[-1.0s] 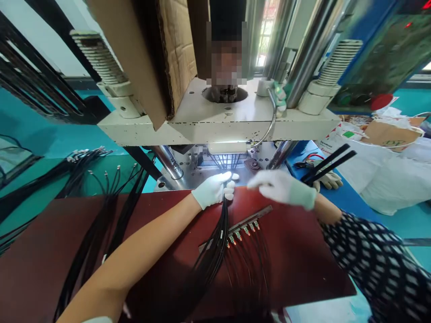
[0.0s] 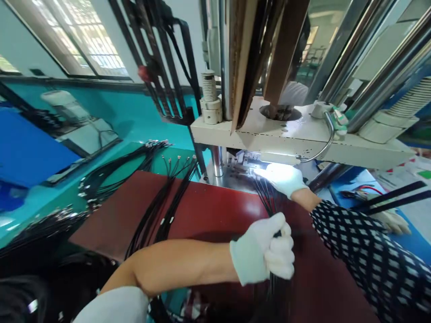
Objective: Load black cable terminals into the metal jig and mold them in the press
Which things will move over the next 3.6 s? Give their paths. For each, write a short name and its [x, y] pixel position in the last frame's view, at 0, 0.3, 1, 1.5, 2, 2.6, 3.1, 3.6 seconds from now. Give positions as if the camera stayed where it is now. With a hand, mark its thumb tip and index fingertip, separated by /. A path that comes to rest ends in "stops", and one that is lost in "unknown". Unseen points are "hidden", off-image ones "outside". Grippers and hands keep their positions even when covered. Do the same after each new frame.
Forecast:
black cable bundle: [276, 247] [264, 270] [158, 224] [119, 172] hidden hidden hidden hidden
black cable bundle: [270, 283] [270, 283] [270, 283] [270, 283] [270, 283] [270, 283] [270, 283] outside
metal jig bar: [259, 174] [258, 187] [259, 198] [257, 201] [251, 197] [264, 204] [259, 206] [272, 213]
small clear plastic sprue: hidden hidden [251, 197] [249, 202] [271, 194] [306, 181] outside hidden
left hand: [293, 221]/[285, 245] [264, 265]/[257, 303] [173, 158]/[167, 155] [156, 142]/[143, 143] [246, 202]/[245, 200] [244, 204]/[240, 202] [242, 209]/[237, 205] [267, 231]/[261, 226]
right hand: [259, 173]/[266, 174] [257, 187]/[266, 192] [262, 201]/[271, 202] [261, 202]/[266, 201] [259, 201]/[257, 203] [323, 181]/[300, 193] outside unknown

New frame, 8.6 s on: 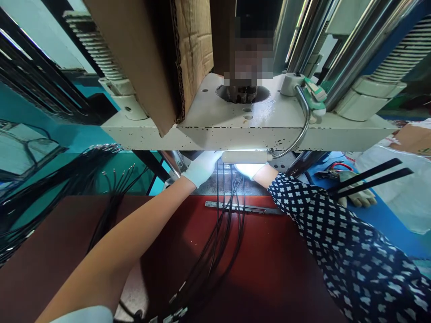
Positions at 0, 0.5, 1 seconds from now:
left hand: [213, 158]/[222, 156] [209, 159]/[216, 154] [227, 161]/[228, 162]

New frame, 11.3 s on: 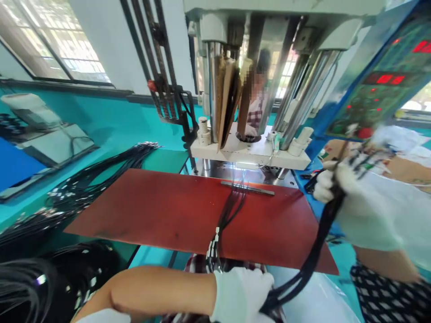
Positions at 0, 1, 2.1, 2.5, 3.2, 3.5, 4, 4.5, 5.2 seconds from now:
black cable bundle: [276, 296] [257, 285] [248, 275] [248, 278] [248, 271] stops
metal jig bar: [247, 188] [263, 193] [250, 196] [252, 196] [253, 198] [252, 199] [253, 199] [252, 200] [256, 198]
left hand: [277, 317]/[266, 285] [265, 195]/[262, 195] [255, 186]/[253, 200] [258, 190]/[253, 201] [257, 191]/[253, 206] [258, 193]/[252, 205] [258, 194]/[252, 207] [257, 194]/[253, 208] [259, 198]/[250, 206]

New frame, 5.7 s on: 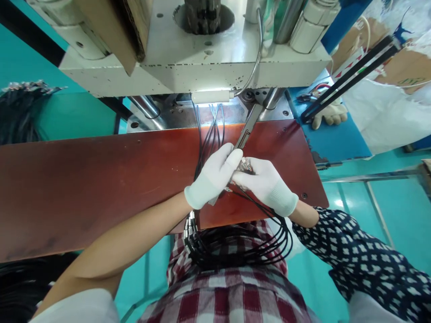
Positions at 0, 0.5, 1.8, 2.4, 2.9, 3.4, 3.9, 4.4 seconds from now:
metal jig bar: [237, 152] [235, 156] [237, 159] [240, 163] [241, 161] [236, 155] [240, 162] [238, 163]
left hand: [243, 149]/[233, 165] [242, 146]/[236, 166] [245, 150]/[239, 170] [247, 156]/[242, 173] [250, 160]/[237, 172] [245, 149]/[238, 166] [250, 159]/[239, 172] [249, 156]/[238, 172]
right hand: [234, 175]/[241, 178] [248, 174]/[242, 175] [271, 158]/[267, 162] [258, 169]/[255, 179] [248, 168]/[250, 177] [270, 153]/[259, 158] [254, 159]/[259, 168] [265, 155]/[265, 170]

